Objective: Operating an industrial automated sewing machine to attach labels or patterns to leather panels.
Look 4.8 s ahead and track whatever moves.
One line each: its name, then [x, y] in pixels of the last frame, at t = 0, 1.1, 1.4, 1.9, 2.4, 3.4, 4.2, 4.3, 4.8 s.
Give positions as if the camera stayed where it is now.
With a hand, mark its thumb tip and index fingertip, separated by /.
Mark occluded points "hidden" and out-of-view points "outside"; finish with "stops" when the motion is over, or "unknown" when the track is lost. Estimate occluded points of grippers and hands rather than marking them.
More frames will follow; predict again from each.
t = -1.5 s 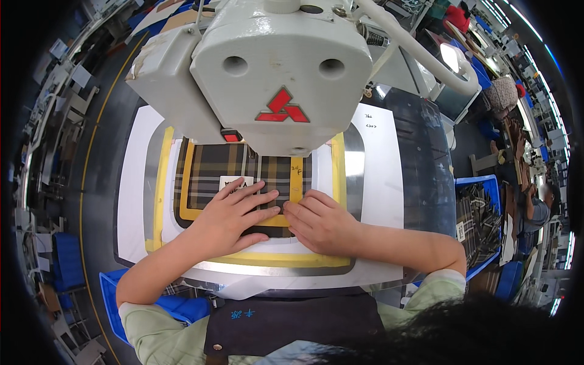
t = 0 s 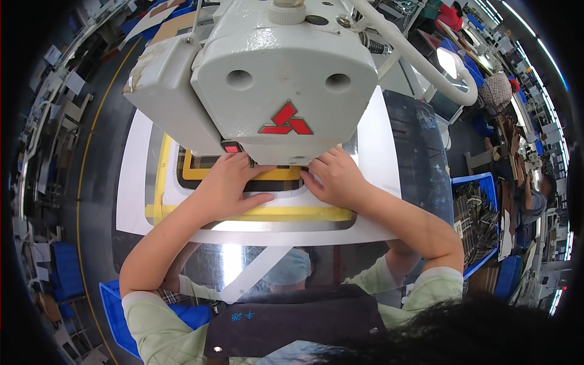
plaid fabric panel with labeled pocket: [266, 179] [266, 179] [266, 179] [447, 198] [157, 176] hidden hidden hidden hidden
white tape strip: hidden [339, 255] [339, 255] [339, 255] [339, 255] [297, 247] [289, 180] [285, 173] [302, 167]
left hand: [271, 198]/[270, 164] [295, 266]/[308, 255] [290, 252]/[300, 243] [304, 248]/[317, 226] [107, 233]/[103, 224] [125, 271]/[120, 261] [288, 212]/[285, 195] [297, 219]/[297, 191] [297, 218]/[296, 178]
right hand: [309, 174]/[305, 165] [365, 189]/[365, 161] [379, 187]/[378, 162] [449, 151]/[448, 150] [335, 251]/[331, 243] [328, 236]/[316, 224] [304, 178]/[311, 172] [301, 172]/[309, 167] [312, 167]/[324, 162]

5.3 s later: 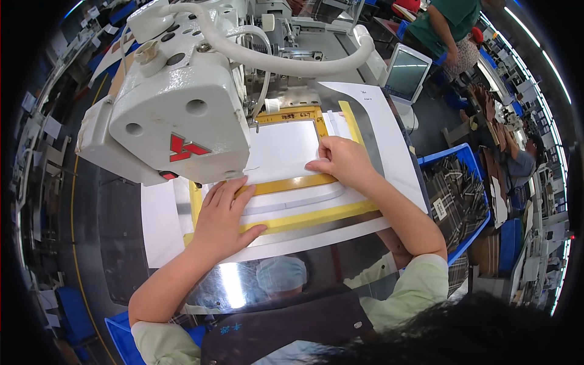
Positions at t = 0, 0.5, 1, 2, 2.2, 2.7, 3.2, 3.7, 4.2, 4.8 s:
large rounded plaid fabric panel: hidden hidden hidden [152, 311] [132, 312] [189, 267] [195, 252] [227, 215] [281, 183] [276, 164]
left hand: [261, 227]/[251, 187] [267, 240]/[266, 216] [89, 292]/[84, 280] [123, 312]/[127, 310] [104, 285]/[108, 287] [177, 211]/[162, 197] [193, 178]/[186, 177] [189, 182]/[184, 159] [197, 154]/[192, 140] [182, 156]/[178, 146]
right hand: [308, 168]/[325, 162] [314, 163]/[324, 163] [323, 169]/[323, 166] [279, 221]/[279, 219] [282, 220]/[283, 220] [269, 230]/[263, 226] [237, 235]/[216, 230] [291, 219]/[271, 206] [352, 203]/[335, 194] [316, 108]/[319, 108]

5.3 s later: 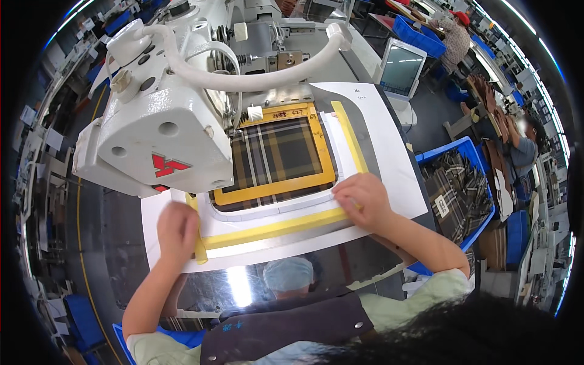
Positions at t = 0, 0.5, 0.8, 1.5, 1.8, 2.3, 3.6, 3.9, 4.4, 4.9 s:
large rounded plaid fabric panel: [272, 164] [271, 163] [269, 164] [262, 192] stops
plaid pocket piece with white label: [444, 201] [444, 201] [444, 201] [444, 201] [433, 196] [431, 194] [390, 162] [294, 166] [265, 162] [257, 163]
left hand: [197, 216]/[193, 211] [241, 247]/[234, 218] [244, 247]/[235, 218] [224, 240]/[224, 220] [223, 238]/[224, 218] [220, 233]/[221, 214] [226, 235]/[228, 219] [196, 201]/[196, 189] [212, 165]/[215, 146] [218, 168]/[221, 151]
right hand: [336, 193]/[338, 186] [317, 216]/[316, 204] [320, 217]/[320, 204] [390, 168]/[390, 162] [443, 192]/[449, 186] [443, 191]/[446, 187] [415, 141]/[411, 136] [283, 134]/[283, 130] [246, 131]/[246, 129] [251, 168]/[247, 160]

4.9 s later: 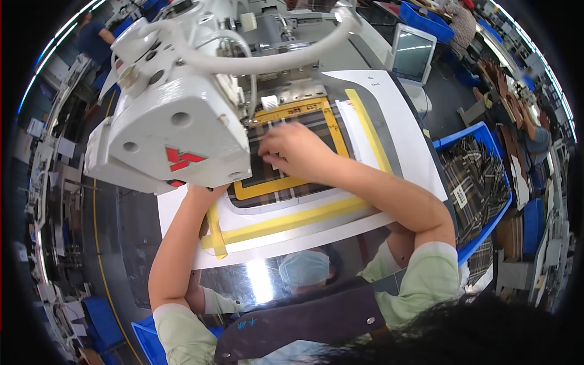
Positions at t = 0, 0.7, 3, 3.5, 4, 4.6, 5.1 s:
plaid pocket piece with white label: [278, 153] [302, 144] [306, 142] [306, 140] [287, 171] [296, 197] [296, 197]
left hand: [238, 160]/[241, 143] [246, 175]/[248, 155] unknown
right hand: [273, 159]/[268, 151] [272, 196]/[258, 184] [275, 189]/[269, 178] [275, 190]/[269, 179] [269, 169]/[259, 156] [269, 201]/[255, 185] [279, 200]/[265, 181]

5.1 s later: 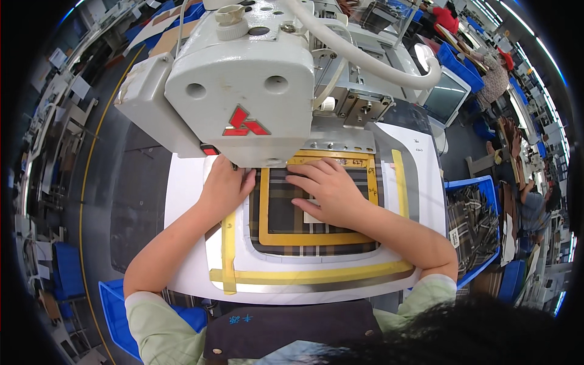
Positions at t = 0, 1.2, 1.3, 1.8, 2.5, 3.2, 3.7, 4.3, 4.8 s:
red and black thread snips on a cord: hidden hidden hidden hidden hidden [450, 182] [377, 175] [370, 172] [299, 169]
left hand: [250, 173]/[245, 163] [291, 222]/[297, 194] [288, 221]/[295, 194] [278, 214]/[287, 194] [279, 201]/[272, 199] [280, 164]/[271, 152] [275, 163]/[273, 148] stops
right hand: [298, 201]/[290, 179] [323, 197]/[323, 179] [323, 197]/[323, 180] [438, 139]/[444, 137] [475, 126]/[469, 128] [505, 124]/[485, 111] [417, 144]/[404, 140] [374, 179]/[371, 171] [295, 175]/[311, 166]

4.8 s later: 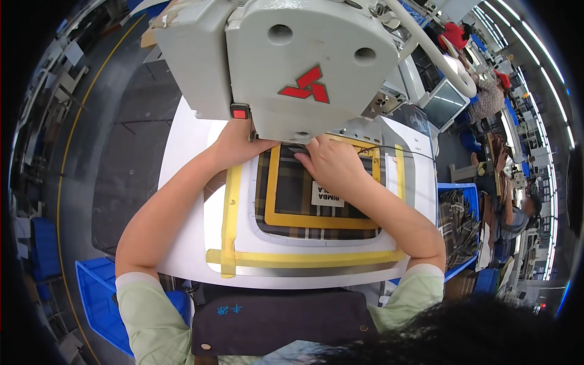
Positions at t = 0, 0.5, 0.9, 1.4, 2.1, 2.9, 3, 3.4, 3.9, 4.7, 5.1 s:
plaid pocket piece with white label: [321, 187] [321, 187] [321, 187] [321, 187] [321, 187] [303, 187] [296, 213] [250, 210] [253, 213] stops
red and black thread snips on a cord: [301, 150] [299, 146] [297, 143] [330, 151] [372, 162] [315, 210] [314, 195] [290, 147] [288, 148] stops
left hand: [278, 141]/[276, 123] [281, 142]/[277, 122] [281, 139]/[278, 118] [274, 140]/[273, 121] [231, 139]/[228, 139] [275, 182]/[295, 170] [261, 186]/[278, 175] [241, 183]/[254, 180] [243, 190]/[253, 184] stops
right hand: [296, 156]/[314, 149] [294, 150]/[316, 154] [292, 146]/[314, 150] [343, 113]/[345, 106] [362, 165]/[366, 151] [312, 222]/[308, 218] [311, 189]/[307, 184] [286, 154]/[301, 150] [281, 156]/[299, 158] [280, 155]/[297, 158] [280, 154]/[294, 152]

